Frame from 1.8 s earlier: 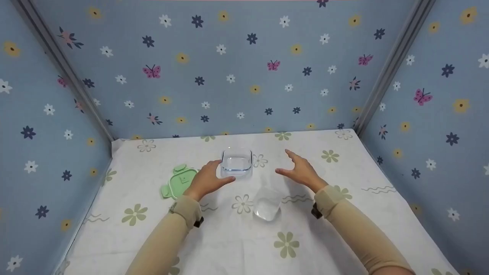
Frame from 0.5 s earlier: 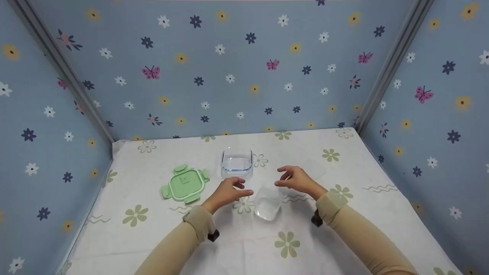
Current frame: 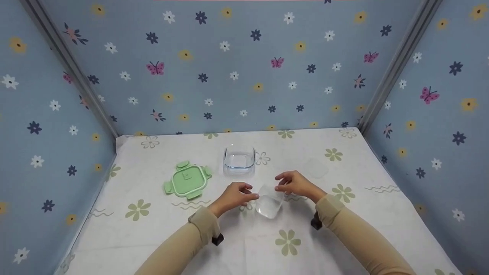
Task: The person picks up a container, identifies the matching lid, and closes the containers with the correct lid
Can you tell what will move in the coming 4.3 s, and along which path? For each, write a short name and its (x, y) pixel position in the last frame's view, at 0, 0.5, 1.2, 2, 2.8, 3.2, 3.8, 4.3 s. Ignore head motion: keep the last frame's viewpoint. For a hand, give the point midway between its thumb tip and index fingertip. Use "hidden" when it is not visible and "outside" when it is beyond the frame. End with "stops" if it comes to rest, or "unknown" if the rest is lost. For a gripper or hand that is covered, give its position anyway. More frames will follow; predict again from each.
small clear plastic container: (269, 202) (269, 202) (264, 202) (259, 203) stops
right hand: (270, 180) (269, 185) (269, 191) (265, 192) (264, 193) (267, 187) (274, 178) (280, 170)

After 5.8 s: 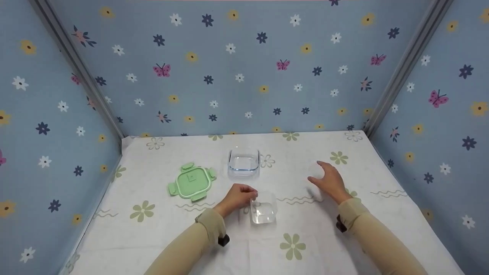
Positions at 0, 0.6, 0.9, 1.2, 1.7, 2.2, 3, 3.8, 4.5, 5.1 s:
translucent white square lid: (318, 170) (318, 170) (318, 170) (318, 170) (320, 171) (320, 171) (319, 173) (314, 177) (312, 178) (306, 174)
right hand: (308, 166) (317, 167) (320, 168) (320, 168) (320, 169) (319, 170) (319, 169) (317, 165) (316, 162) (309, 161)

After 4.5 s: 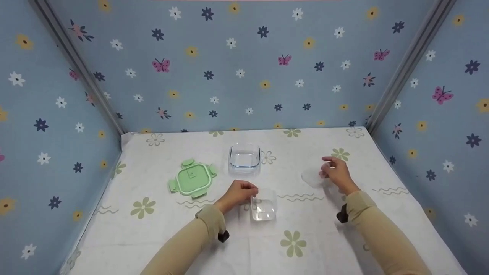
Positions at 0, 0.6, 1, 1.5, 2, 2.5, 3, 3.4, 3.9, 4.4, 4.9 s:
translucent white square lid: (313, 175) (307, 171) (301, 169) (294, 168) (285, 168) (277, 170) (271, 174) (268, 176) (267, 177) (266, 178) (266, 182)
left hand: (252, 187) (252, 187) (250, 183) (249, 178) (248, 170) (251, 167) (254, 167) (256, 169) (254, 170) (251, 170) (250, 173)
right hand: (317, 159) (310, 157) (305, 156) (297, 155) (288, 156) (279, 159) (271, 162) (267, 166) (269, 166) (271, 168) (270, 172)

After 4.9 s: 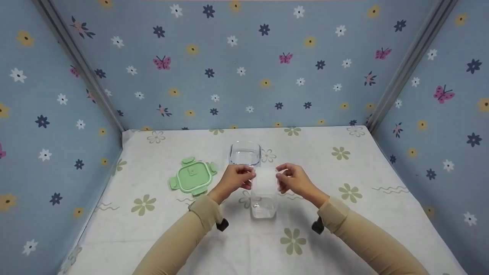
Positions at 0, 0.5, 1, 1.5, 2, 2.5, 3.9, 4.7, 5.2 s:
translucent white square lid: (266, 180) (265, 187) (264, 193) (264, 196) stops
left hand: (250, 171) (250, 175) (249, 181) (249, 185) (249, 187) (250, 188) (256, 193) stops
right hand: (270, 170) (268, 176) (267, 181) (268, 185) (268, 186) (268, 187) (261, 193) stops

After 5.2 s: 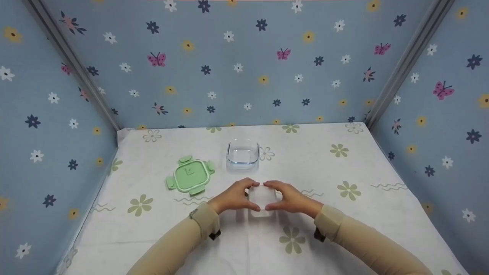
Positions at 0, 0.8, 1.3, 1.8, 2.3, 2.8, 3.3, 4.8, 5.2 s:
left hand: (255, 193) (251, 190) (251, 190) (249, 188) (248, 186) (248, 186) (252, 182) stops
right hand: (259, 192) (263, 190) (264, 190) (265, 189) (265, 186) (266, 186) (263, 183) stops

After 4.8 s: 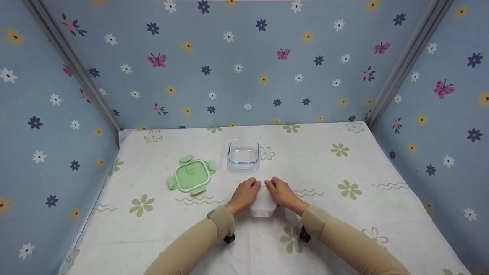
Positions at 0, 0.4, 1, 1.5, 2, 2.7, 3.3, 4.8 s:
small clear plastic container: (263, 204) (263, 204) (263, 204) (262, 204) (262, 204) (262, 204) (262, 203) (273, 187)
translucent white square lid: (263, 199) (263, 199) (263, 198) (262, 199) (262, 198) (261, 198) (262, 198) (273, 181)
left hand: (254, 181) (253, 182) (254, 181) (249, 183) (247, 186) (247, 190) (250, 197) (261, 179)
right hand: (262, 181) (262, 181) (261, 181) (263, 185) (264, 187) (266, 190) (265, 193) (276, 173)

